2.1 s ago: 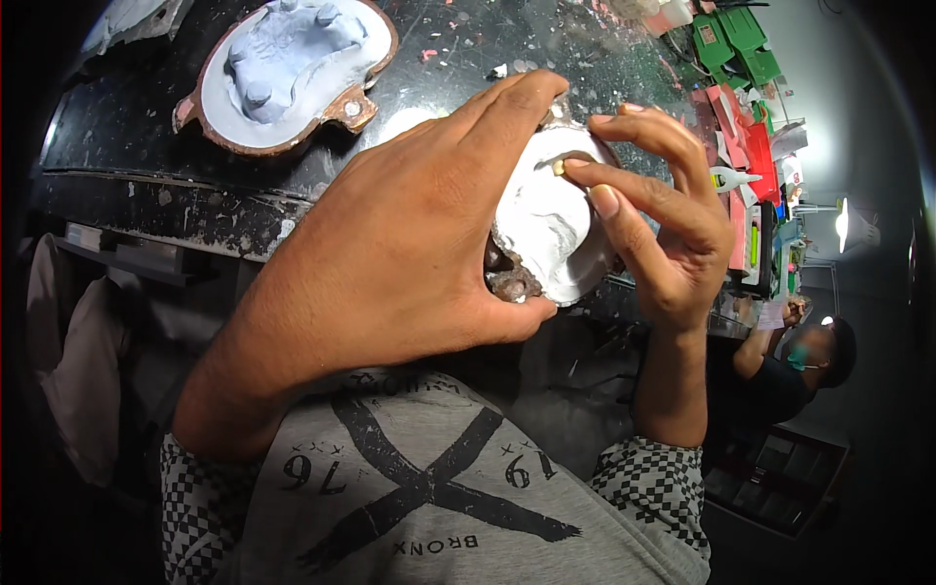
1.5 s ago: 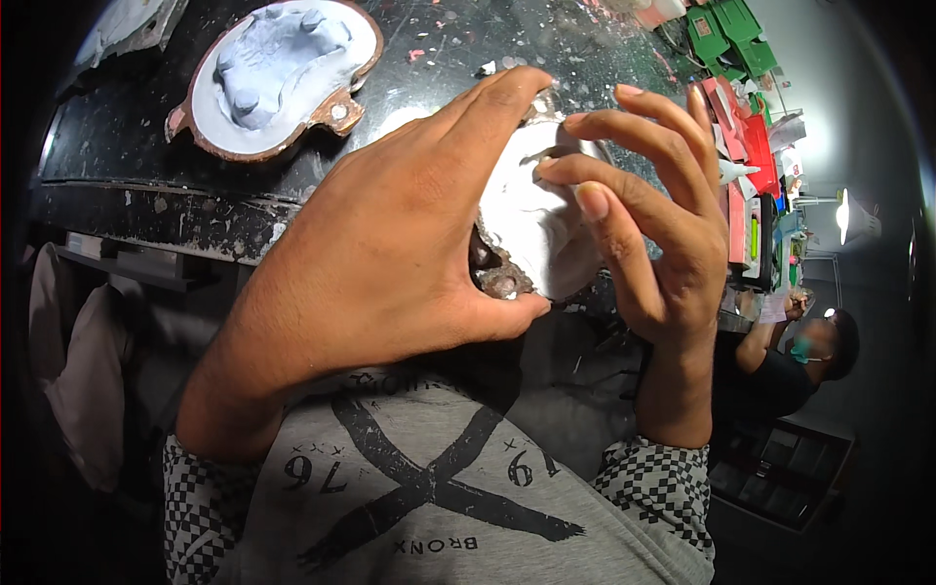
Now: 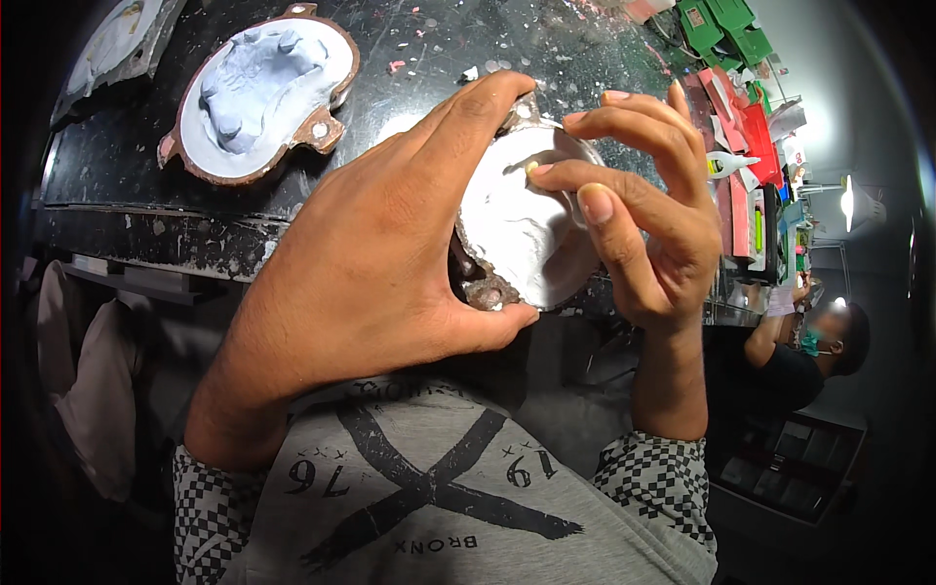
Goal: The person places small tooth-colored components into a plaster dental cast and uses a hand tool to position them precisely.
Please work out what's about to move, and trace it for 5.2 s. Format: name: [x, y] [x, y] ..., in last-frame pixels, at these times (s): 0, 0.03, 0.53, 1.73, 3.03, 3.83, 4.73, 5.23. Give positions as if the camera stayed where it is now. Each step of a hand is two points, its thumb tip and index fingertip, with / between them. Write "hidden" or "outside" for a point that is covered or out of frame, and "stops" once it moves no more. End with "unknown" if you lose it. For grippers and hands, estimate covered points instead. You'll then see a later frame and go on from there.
small yellowish denture tooth: [532, 168] [533, 169] [542, 164] [535, 165] hidden [665, 128] [618, 159] [536, 163]
right hand: [587, 199]/[553, 172] [586, 199]/[552, 172] [590, 194]/[567, 164] [578, 186]/[556, 151] [644, 160]/[654, 121] [669, 145]/[678, 112] [630, 177]/[636, 141] [565, 183]/[558, 150]

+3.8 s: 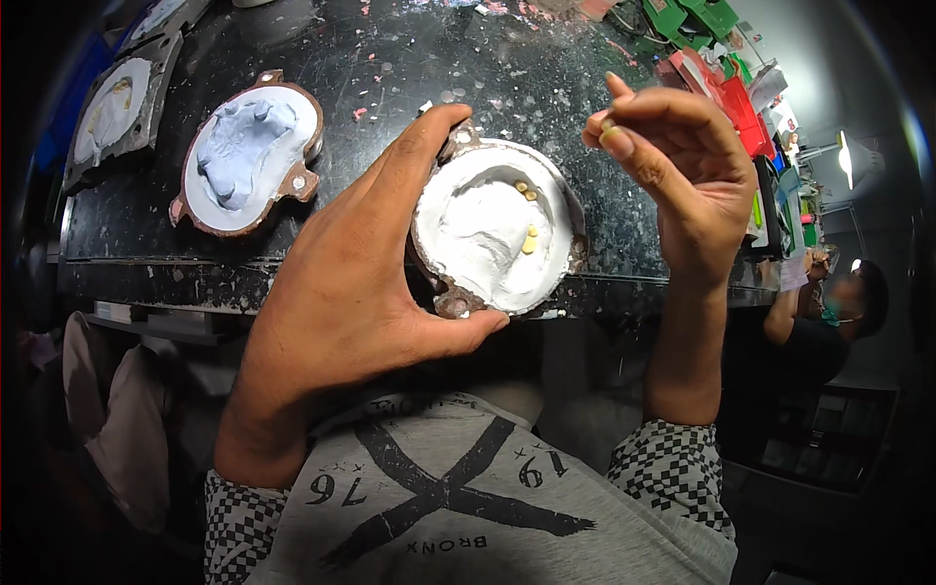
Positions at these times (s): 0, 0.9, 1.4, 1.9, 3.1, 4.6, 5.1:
metal flask half with white plaster mold: hidden [494, 225] [493, 226] [493, 226] [476, 226] [461, 244] [461, 244]
small yellowish denture tooth: [607, 127] [565, 165] [494, 183] [496, 180] hidden hidden hidden
right hand: [614, 142]/[617, 109] [583, 180]/[579, 146] [529, 196]/[511, 169] [521, 185]/[521, 155] [507, 193]/[476, 183] [562, 87]/[544, 73] [566, 84]/[560, 69]

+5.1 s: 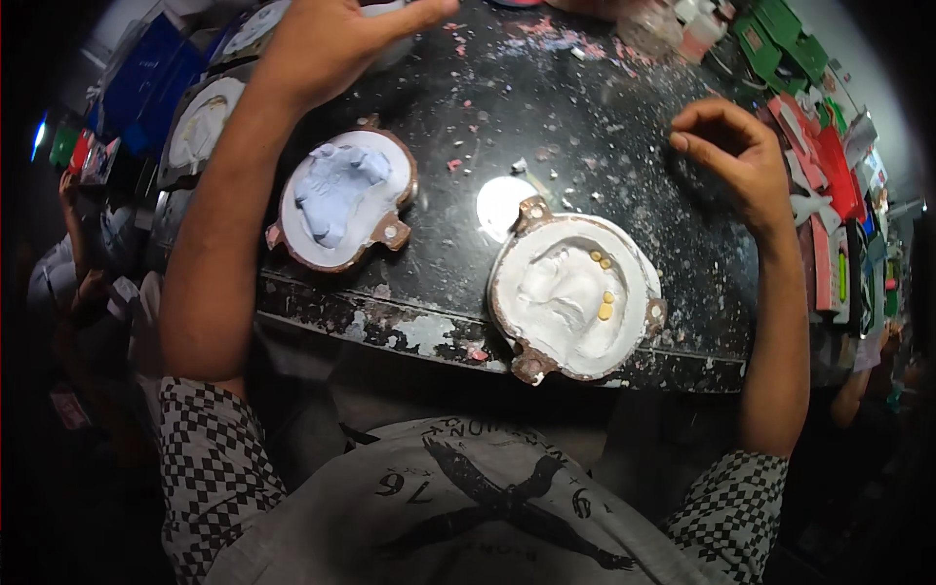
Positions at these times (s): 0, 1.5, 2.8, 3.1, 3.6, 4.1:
small yellowish denture tooth: hidden [671, 140] [630, 162] stops
small yellowish denture tooth: [663, 274] [663, 274] [663, 274] [661, 273] [649, 220] [603, 241]
left hand: [448, 12]/outside [446, 37]/[445, 29] [442, 40]/[446, 30] [449, 43]/[452, 34] [454, 41]/[459, 29] [459, 27]/[459, 19]
right hand: [680, 142]/[676, 125] [683, 152]/[664, 127] [670, 176]/[664, 153] [668, 279]/[655, 258] [660, 223]/[646, 204] [613, 246]/[601, 219]

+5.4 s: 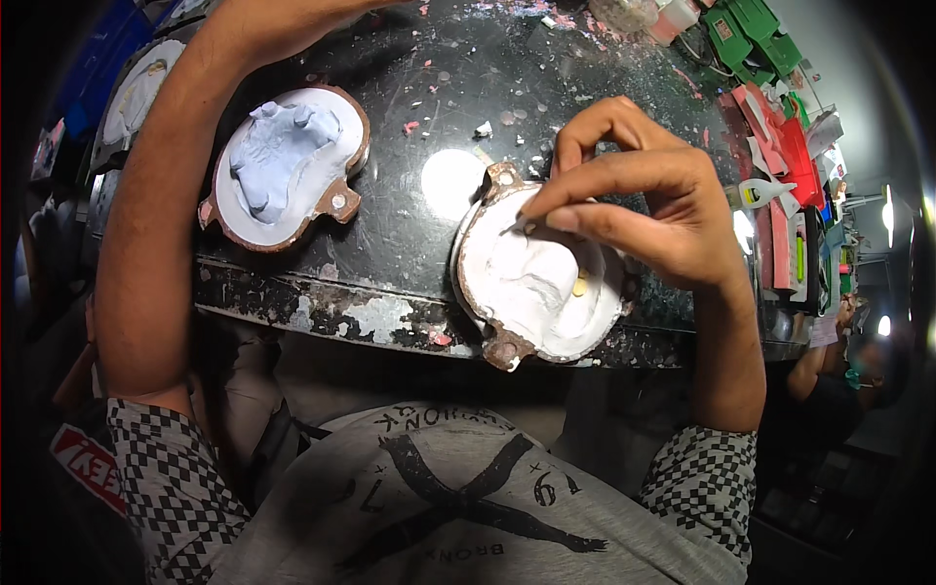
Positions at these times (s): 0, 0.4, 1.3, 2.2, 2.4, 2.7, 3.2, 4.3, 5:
small yellowish denture tooth: [591, 133] [591, 133] [591, 133] [591, 133] [590, 131] [630, 111] [605, 190] [536, 225] [540, 219]
right hand: [561, 241]/[540, 207] [593, 244]/[556, 222] [595, 249]/[556, 220] [621, 113]/[614, 102] [598, 137]/[595, 123] [629, 124]/[630, 104] [608, 210]/[600, 167] [553, 228]/[564, 218] [554, 225]/[563, 185]

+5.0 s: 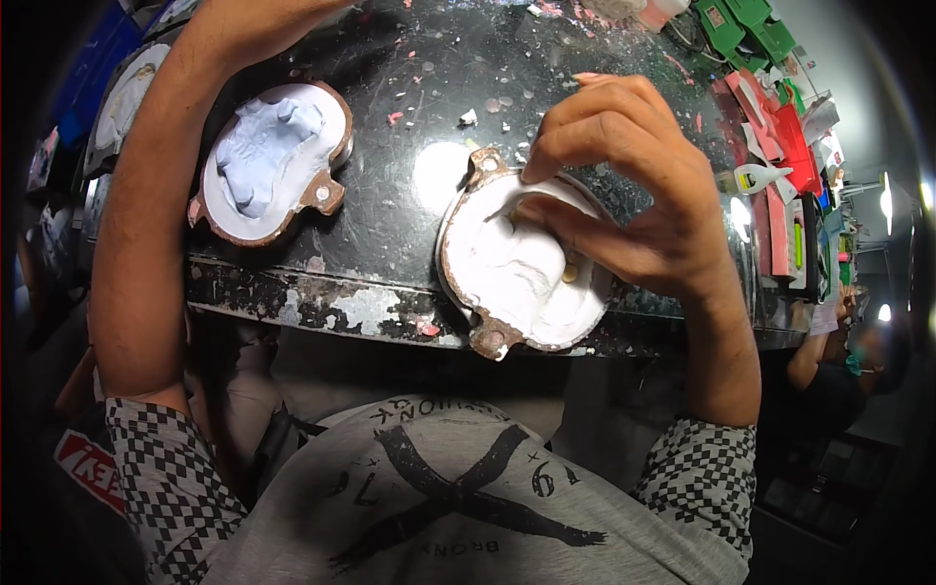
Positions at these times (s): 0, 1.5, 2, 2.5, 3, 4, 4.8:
metal flask half with white plaster mold: [524, 260] [524, 260] [524, 260] [524, 260] [524, 260] [433, 263] [481, 214]
small yellowish denture tooth: [518, 209] [507, 214] [507, 214] [507, 214] [507, 214] [438, 207] [483, 196]
small yellowish denture tooth: [500, 223] [500, 223] [500, 223] [500, 223] [500, 223] [427, 212] [472, 196]
right hand: [534, 215]/[540, 172] [665, 104]/[629, 112] [645, 64]/[609, 62] [618, 94]/[599, 68] [618, 339]/[539, 158] [499, 337]/[426, 132] [490, 312]/[506, 112]

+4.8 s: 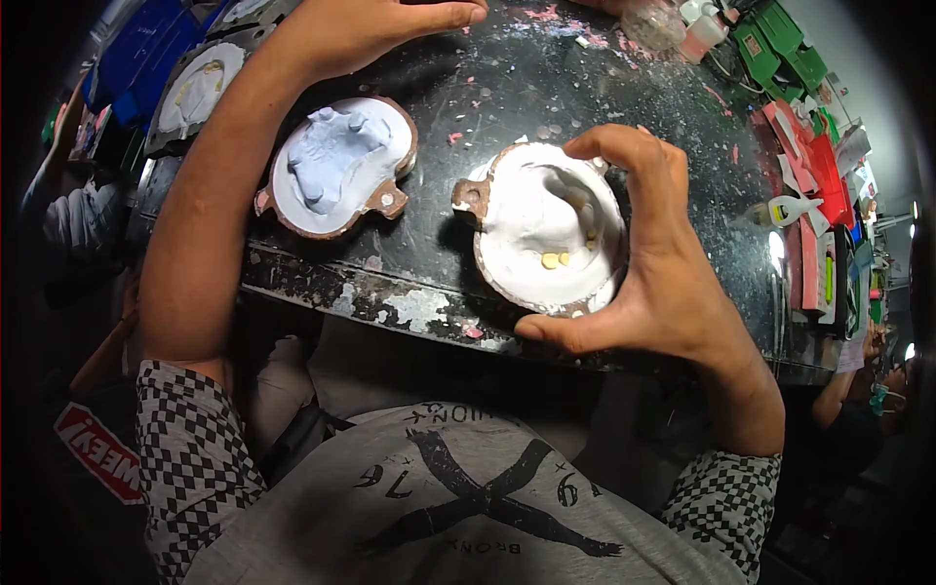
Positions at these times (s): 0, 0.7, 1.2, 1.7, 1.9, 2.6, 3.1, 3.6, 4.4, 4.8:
metal flask half with white plaster mold: [547, 228] [547, 234] [547, 234] [547, 234] [547, 234] [547, 234] [547, 234] [547, 234] [564, 232] [619, 235]
small yellowish denture tooth: [552, 211] [586, 207] [586, 207] [586, 207] [586, 207] [586, 207] [586, 207] [587, 203] [588, 198] [625, 191]
small yellowish denture tooth: [543, 210] [579, 203] [579, 203] [579, 203] [579, 203] [579, 203] [579, 203] [580, 198] [581, 193] [616, 187]
left hand: [469, 22]/[472, 16] [471, 23]/[474, 16] [474, 24]/[477, 15] [473, 22]/[476, 16] [474, 22]/[477, 15] [470, 27]/[476, 10] [469, 32]/[477, 9] [467, 35]/[480, 5] [531, 243]/[605, 157] [560, 305]/[635, 211]
right hand: [545, 318]/[576, 141] [642, 236]/[608, 213] [656, 214]/[611, 206] [642, 226]/[607, 214] [641, 226]/[607, 213] [737, 119]/[674, 119] [704, 137]/[669, 148] [624, 285]/[590, 262] [609, 333]/[593, 302] [679, 325]/[676, 301]

